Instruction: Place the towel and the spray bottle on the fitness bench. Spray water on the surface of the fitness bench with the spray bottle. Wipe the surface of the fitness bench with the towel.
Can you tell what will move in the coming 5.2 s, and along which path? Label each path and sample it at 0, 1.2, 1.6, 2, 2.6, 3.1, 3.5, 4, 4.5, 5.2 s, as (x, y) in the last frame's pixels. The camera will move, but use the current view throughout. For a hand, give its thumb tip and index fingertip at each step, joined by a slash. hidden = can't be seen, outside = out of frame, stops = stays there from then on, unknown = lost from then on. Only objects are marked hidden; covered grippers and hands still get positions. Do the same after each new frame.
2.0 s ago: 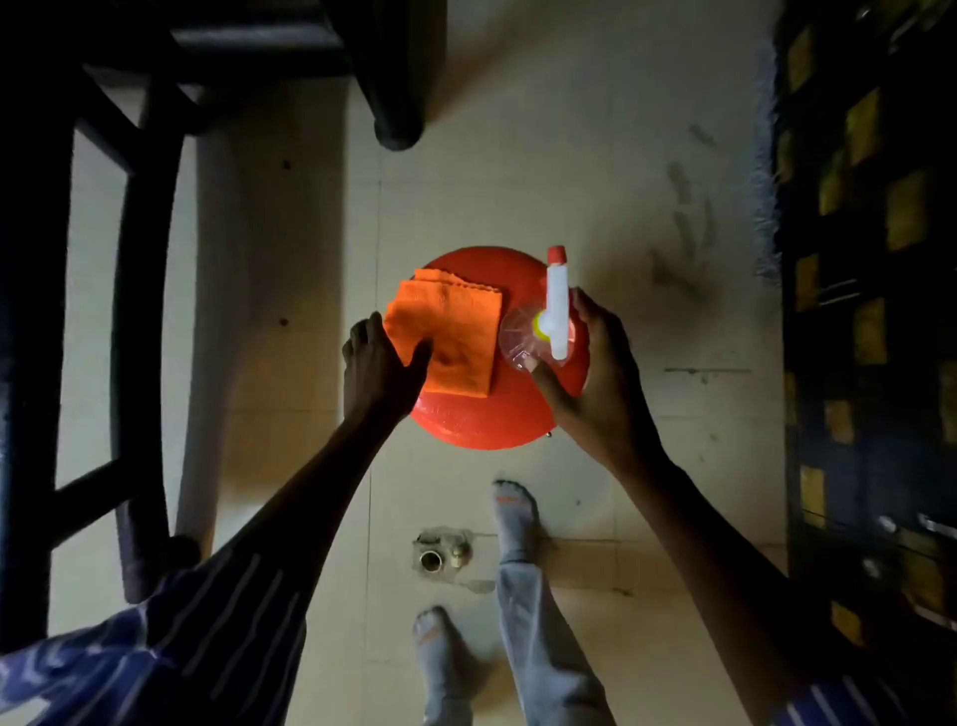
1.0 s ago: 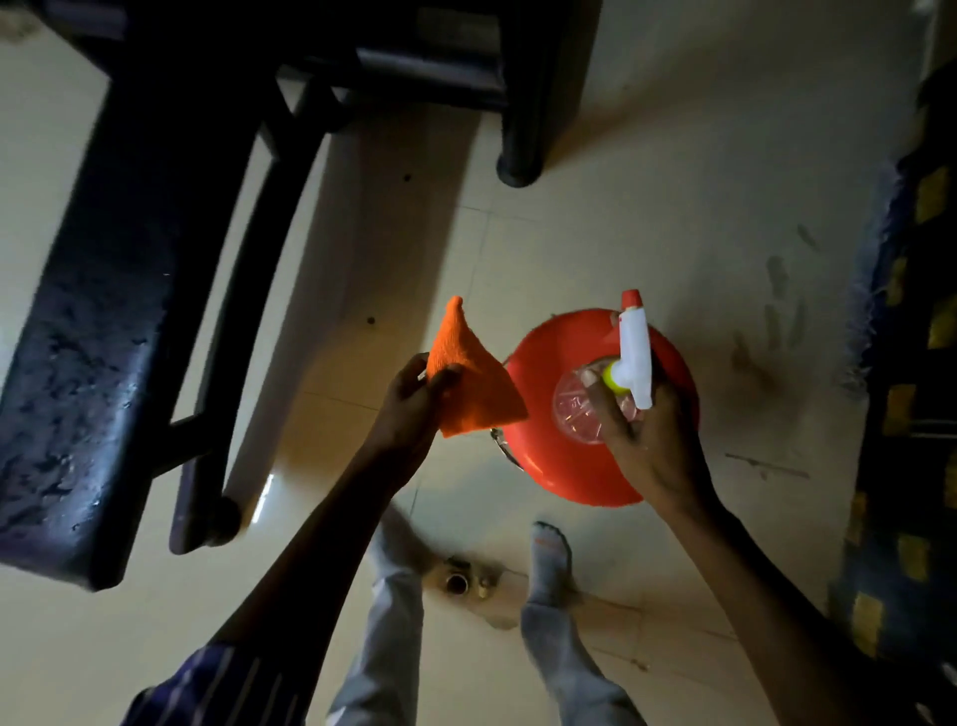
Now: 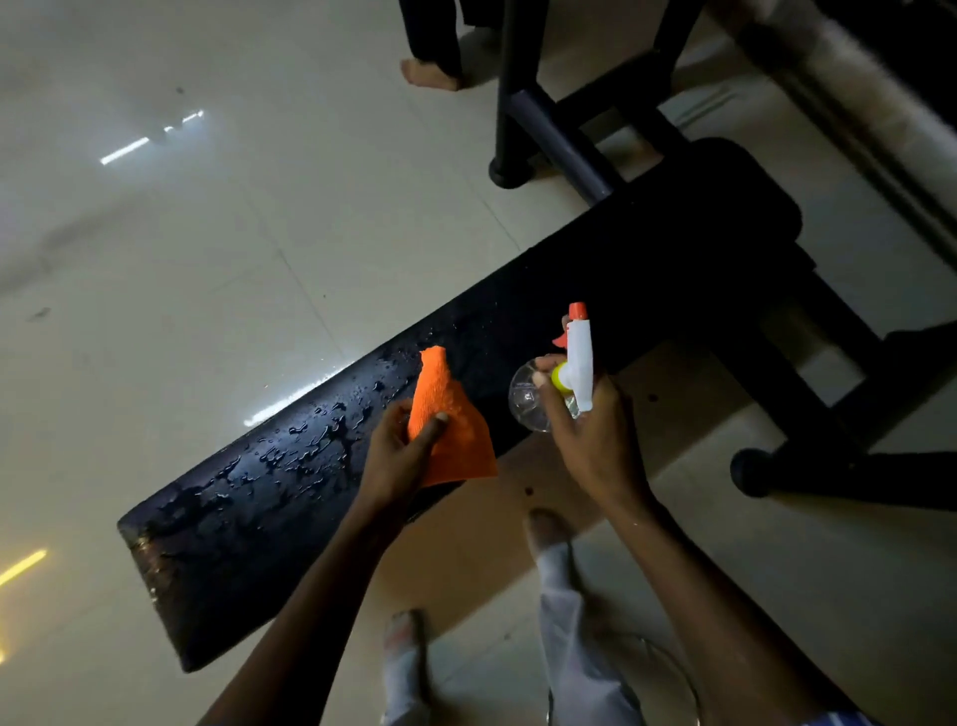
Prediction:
orange towel: (450, 424) (474, 382) (473, 384) (473, 384) (473, 384) (473, 384) (473, 384) (473, 384) (473, 384) (487, 378)
clear spray bottle with white and red trigger: (555, 383) (537, 335) (493, 400) (481, 471) (439, 507) (346, 566) (294, 636) (365, 646) (506, 562) (548, 330)
left hand: (443, 412)/(434, 409) (481, 402)/(438, 370) (517, 477)/(471, 423) (412, 499)/(360, 465) (336, 547)/(274, 515) (269, 587)/(214, 567) (234, 622)/(180, 604) (270, 607)/(211, 580) (378, 500)/(336, 471) (485, 379)/(443, 381)
right hand: (538, 381)/(547, 371) (515, 324)/(530, 327) (451, 368)/(458, 375) (385, 438)/(400, 432) (347, 471)/(358, 452) (241, 541)/(264, 535) (178, 619)/(239, 633) (263, 618)/(308, 628) (432, 508)/(425, 502) (514, 307)/(527, 299)

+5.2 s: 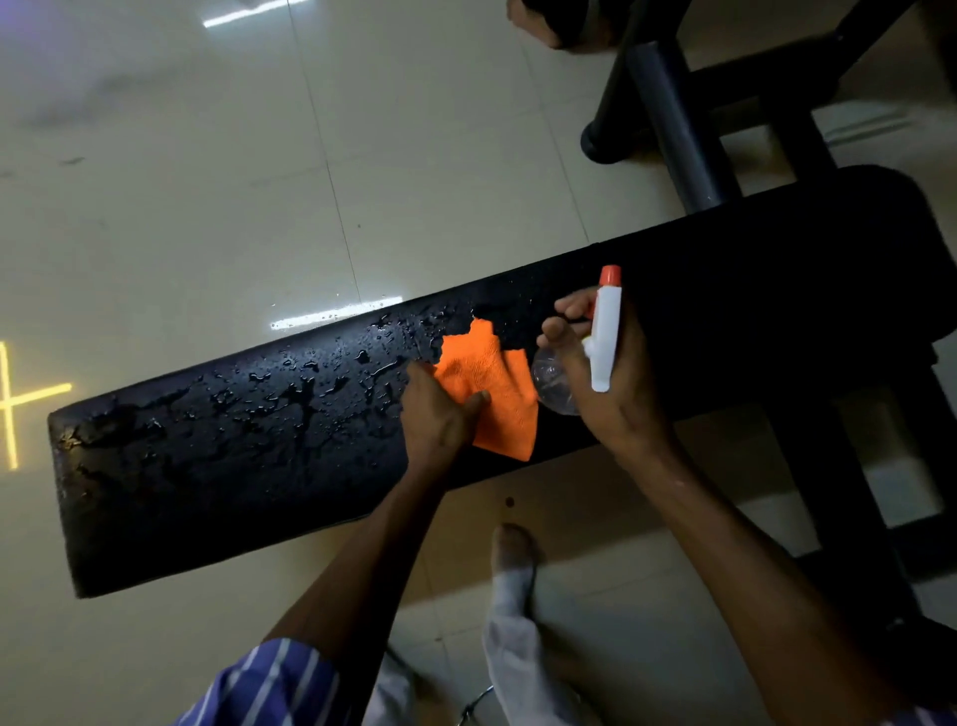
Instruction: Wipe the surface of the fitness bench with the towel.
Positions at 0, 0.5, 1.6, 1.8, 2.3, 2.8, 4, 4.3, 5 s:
orange towel: (489, 389) (452, 416) (419, 394) (425, 390) (421, 347) (364, 375) (264, 410) (242, 398) (186, 393)
clear spray bottle with white and red trigger: (580, 364) (576, 360) (633, 341) (633, 341) (633, 341) (633, 341) (633, 341) (633, 341) hidden
left hand: (486, 391)/(437, 375) (443, 420)/(433, 397) (305, 457)/(295, 434) (316, 446)/(298, 408) (329, 440)/(300, 396) (268, 452)/(238, 410) (177, 488)/(145, 444) (167, 495)/(133, 449) (127, 519)/(86, 483)
right hand: (543, 323)/(565, 316) (540, 381)/(599, 331) (395, 404)/(410, 366) (393, 401)/(404, 351) (382, 348)/(397, 301) (325, 383)/(325, 338) (240, 427)/(224, 385) (206, 406)/(199, 363) (138, 395)/(132, 354)

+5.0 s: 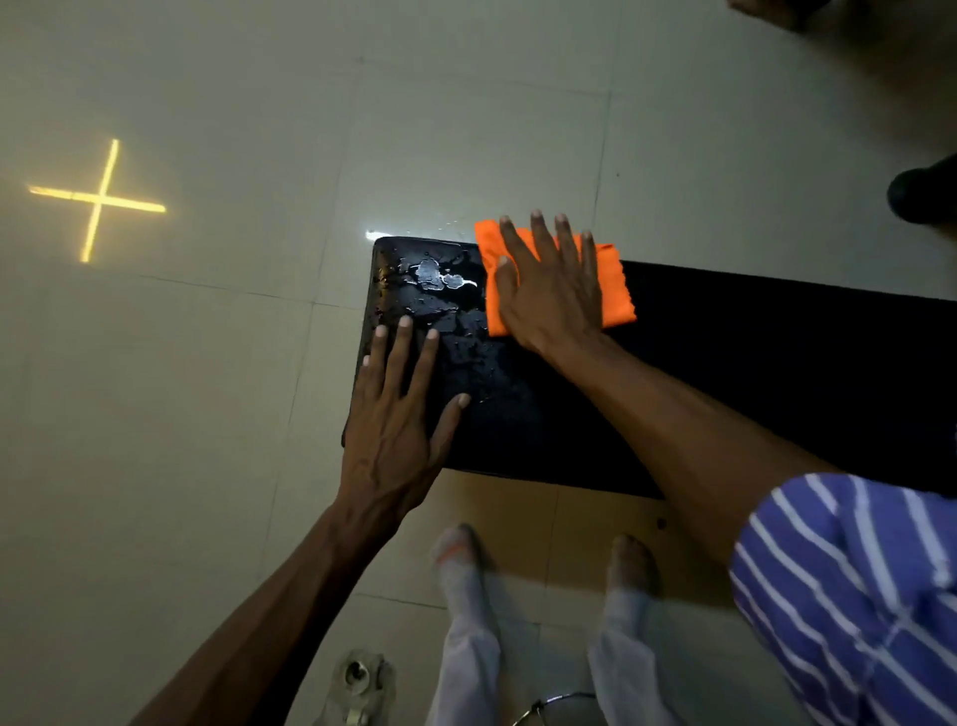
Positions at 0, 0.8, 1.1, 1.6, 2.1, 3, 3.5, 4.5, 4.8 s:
orange towel: (555, 280) (420, 269) (421, 294) (418, 295) (400, 347) (396, 394) (397, 395) (522, 401) (530, 393)
left hand: (454, 391)/(421, 331) (432, 423)/(396, 372) (423, 437)/(383, 387) (403, 450)/(370, 408) (404, 364)/(377, 321) (416, 383)/(362, 362) (408, 389)/(354, 372) (532, 404)/(491, 355) (436, 387)/(411, 335)
right hand: (507, 260)/(510, 211) (363, 266)/(344, 225) (384, 325)/(355, 290) (368, 309)/(348, 273) (466, 304)/(452, 258) (496, 351)/(476, 295) (526, 337)/(501, 287) (616, 362)/(606, 304) (481, 418)/(485, 350)

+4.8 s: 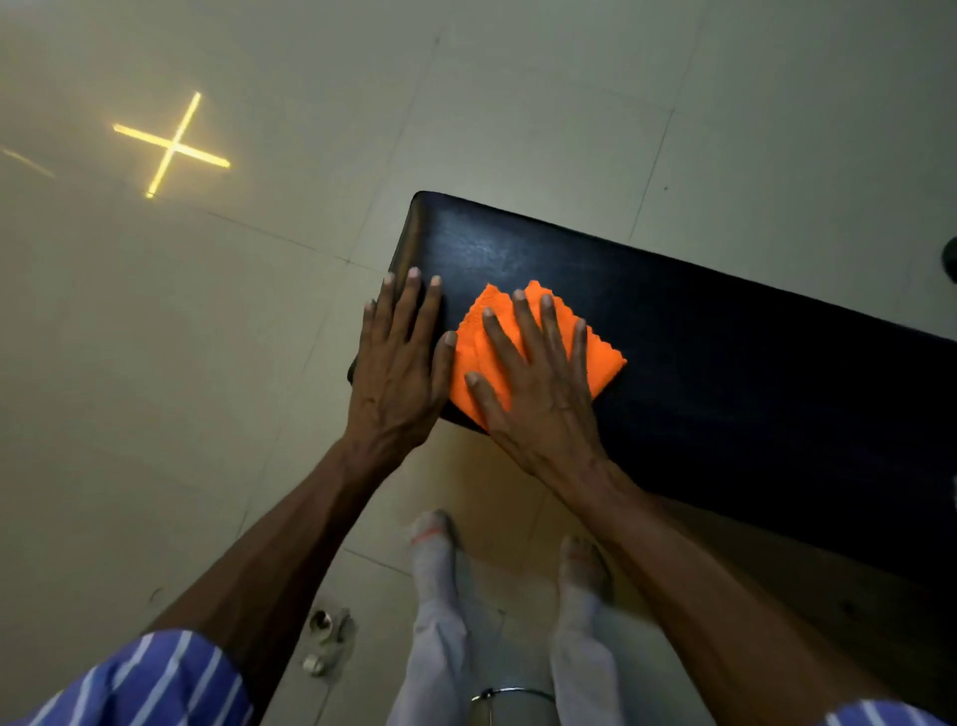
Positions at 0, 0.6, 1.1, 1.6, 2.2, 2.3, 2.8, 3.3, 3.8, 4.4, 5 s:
orange towel: (532, 356) (547, 345) (548, 378) (637, 408) (769, 453) (719, 451) (758, 478) (868, 474) (922, 383) (870, 465) (843, 465)
left hand: (444, 334)/(430, 282) (454, 346)/(452, 292) (451, 348)/(448, 292) (539, 371)/(544, 311) (577, 395)/(594, 338) (574, 397)/(592, 341) (644, 449)/(675, 397) (710, 441)/(744, 393) (764, 410)/(784, 356) (824, 455)/(815, 395) (943, 480)/(933, 442)
right hand: (481, 371)/(497, 308) (501, 353)/(515, 298) (513, 394)/(511, 339) (608, 410)/(622, 360) (743, 440)/(791, 410) (677, 435)/(726, 404) (723, 470)/(759, 427) (848, 458)/(889, 414) (913, 372)/(947, 330) (891, 508)/(913, 462) outside

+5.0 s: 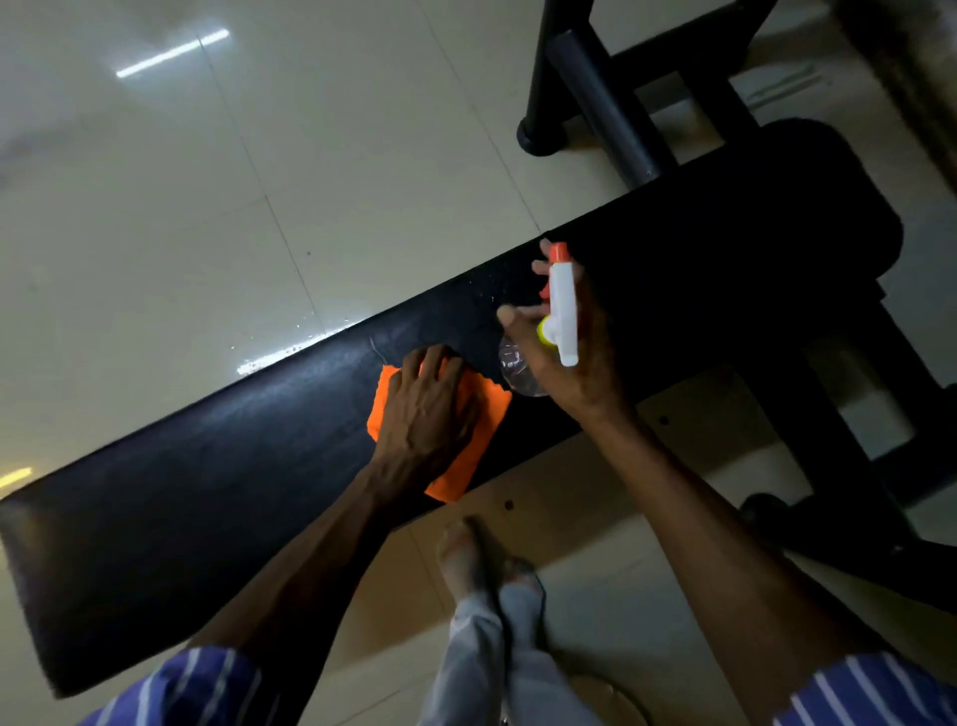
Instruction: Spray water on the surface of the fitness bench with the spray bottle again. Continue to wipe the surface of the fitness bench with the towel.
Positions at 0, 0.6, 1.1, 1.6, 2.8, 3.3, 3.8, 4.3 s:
orange towel: (437, 427) (430, 414) (436, 423) (436, 423) (436, 423) (436, 423) (453, 416) (424, 443)
clear spray bottle with white and red trigger: (541, 341) (632, 425) (725, 401) (873, 363) (829, 490) (742, 497) (577, 373) (279, 375)
left hand: (472, 397)/(462, 371) (522, 398)/(496, 365) (604, 373)/(571, 326) (699, 348)/(676, 286) (640, 414)/(610, 358) (591, 423)/(555, 371) (447, 416)/(407, 376) (328, 488)/(275, 448)
right hand: (500, 313)/(544, 258) (561, 331)/(560, 326) (678, 304)/(669, 328) (890, 247)/(860, 274) (786, 396)/(786, 434) (680, 418)/(688, 448) (515, 342)/(550, 348) (194, 404)/(236, 352)

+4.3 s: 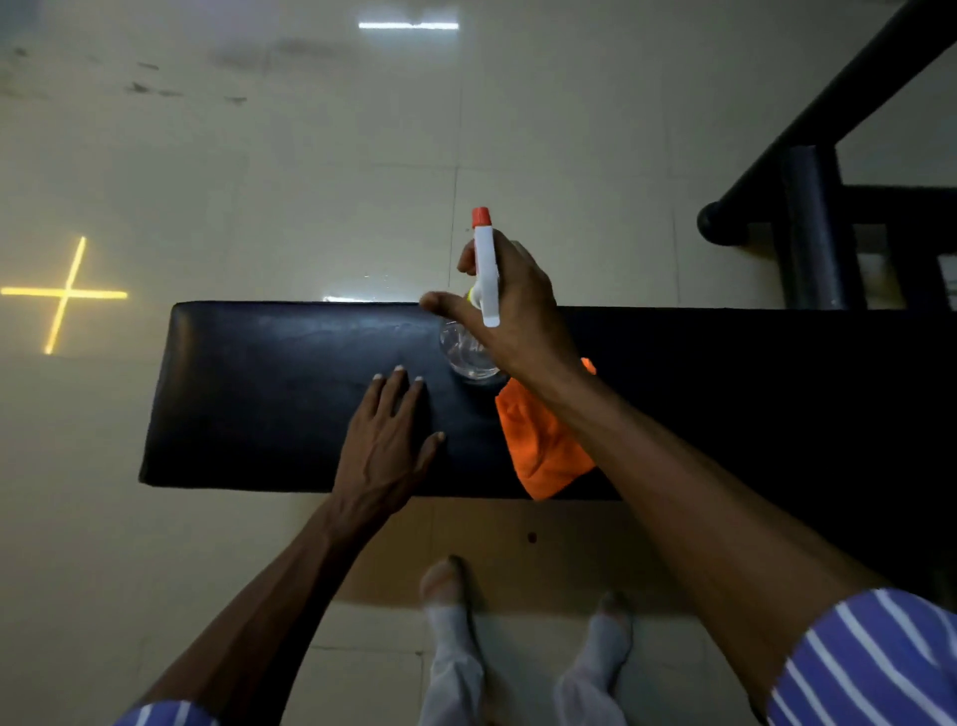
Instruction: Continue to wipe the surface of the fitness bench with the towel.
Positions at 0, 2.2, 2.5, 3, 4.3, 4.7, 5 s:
orange towel: (541, 434) (690, 390) (701, 355) (675, 344) (802, 346) (884, 339) (907, 345)
clear spray bottle with white and red trigger: (477, 311) (429, 341) stops
right hand: (421, 299)/(466, 275) (657, 395)/(668, 347) (669, 345)/(680, 301) (636, 336)/(637, 299) (788, 344)/(782, 305) (870, 335)/(866, 296) (904, 347)/(896, 306)

